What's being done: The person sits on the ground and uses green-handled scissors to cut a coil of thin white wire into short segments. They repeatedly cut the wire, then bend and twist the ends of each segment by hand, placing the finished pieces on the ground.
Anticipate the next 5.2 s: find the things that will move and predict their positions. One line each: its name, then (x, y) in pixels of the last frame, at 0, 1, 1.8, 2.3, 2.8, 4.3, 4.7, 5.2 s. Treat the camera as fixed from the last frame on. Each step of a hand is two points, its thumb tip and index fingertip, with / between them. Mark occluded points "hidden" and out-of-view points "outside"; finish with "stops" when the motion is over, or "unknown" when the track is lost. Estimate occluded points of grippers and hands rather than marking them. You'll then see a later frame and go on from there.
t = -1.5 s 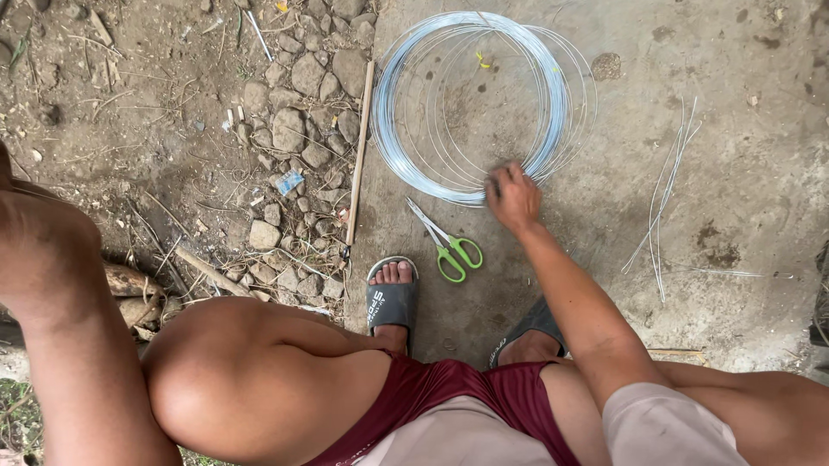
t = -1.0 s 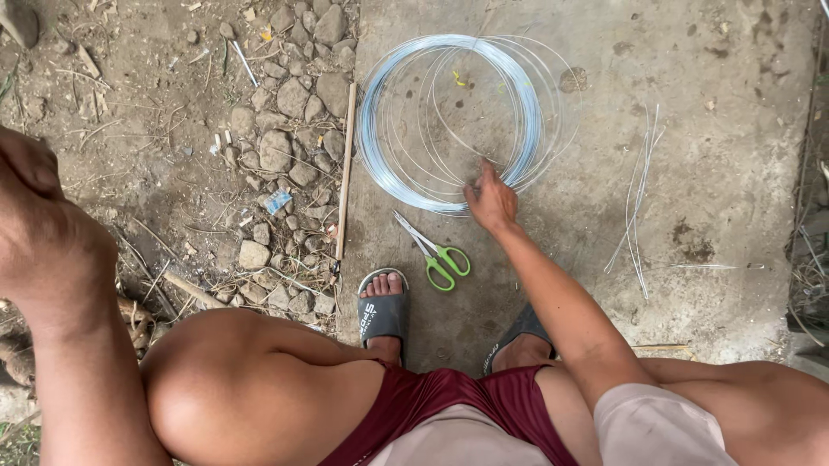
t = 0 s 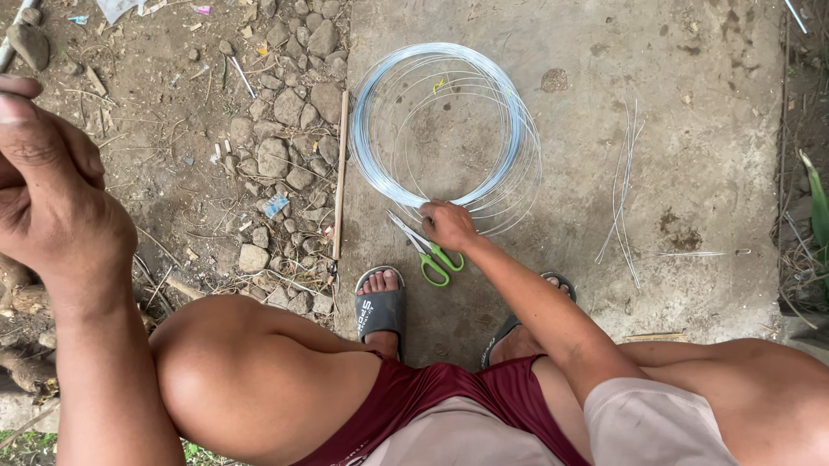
wire segment with twisted loop: hidden (44, 88) (57, 88) (65, 83) (69, 86) (354, 82) (346, 85) (413, 149)
short straight metal pin: hidden hidden hidden hidden hidden (566, 33) (451, 148) (432, 122)
left hand: (21, 134)/(62, 119) (51, 110)/(67, 117) (68, 115)/(77, 115) (70, 108)/(85, 110) (72, 109)/(89, 111) (336, 107)/(330, 88) (339, 116)/(329, 95) (388, 181)/(393, 158)
right hand: (427, 222)/(421, 212) (490, 167)/(490, 162) (416, 265)/(406, 252) (453, 225)/(454, 209) (452, 234)/(458, 204) outside/(622, 6) (476, 156)/(467, 139) (435, 157)/(439, 112)

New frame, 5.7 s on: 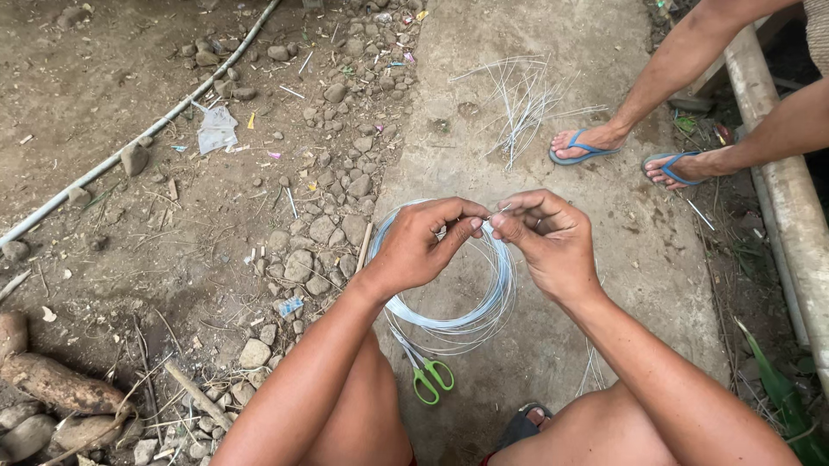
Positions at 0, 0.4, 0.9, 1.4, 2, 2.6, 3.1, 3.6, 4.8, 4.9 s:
right hand: (501, 222)/(504, 207) (510, 212)/(513, 204) (523, 208)/(520, 205) (525, 205)/(523, 204) (521, 203)/(521, 205) (523, 204)/(526, 205) (528, 204)/(533, 207) (530, 204)/(531, 206) (486, 221)/(487, 210) (486, 224)/(485, 214)

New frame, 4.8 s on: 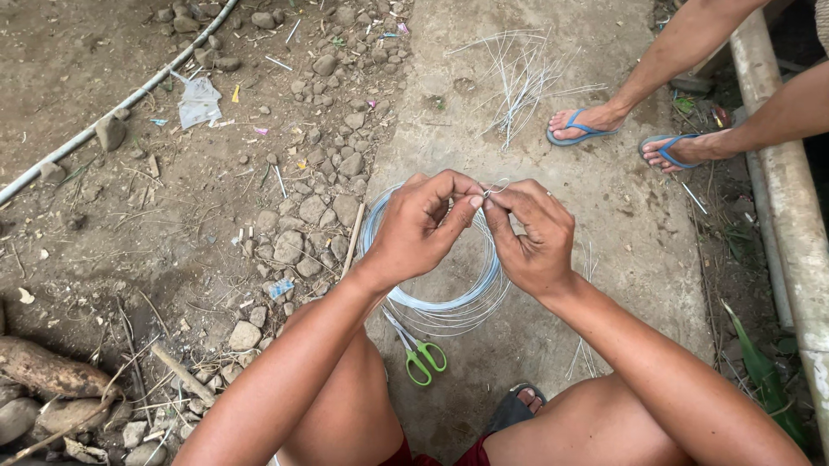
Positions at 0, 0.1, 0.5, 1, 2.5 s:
wire segment with twisted loop: (484, 194) (480, 195) (483, 202) (484, 219) (480, 223)
left hand: (478, 205)/(477, 197) (476, 203)/(473, 195) (476, 205)/(472, 201) (466, 228)/(466, 222) (462, 228)/(466, 217)
right hand: (487, 203)/(488, 192) (486, 207)/(486, 195) (500, 215)/(502, 209) (500, 233)/(499, 219) (492, 226)/(484, 230)

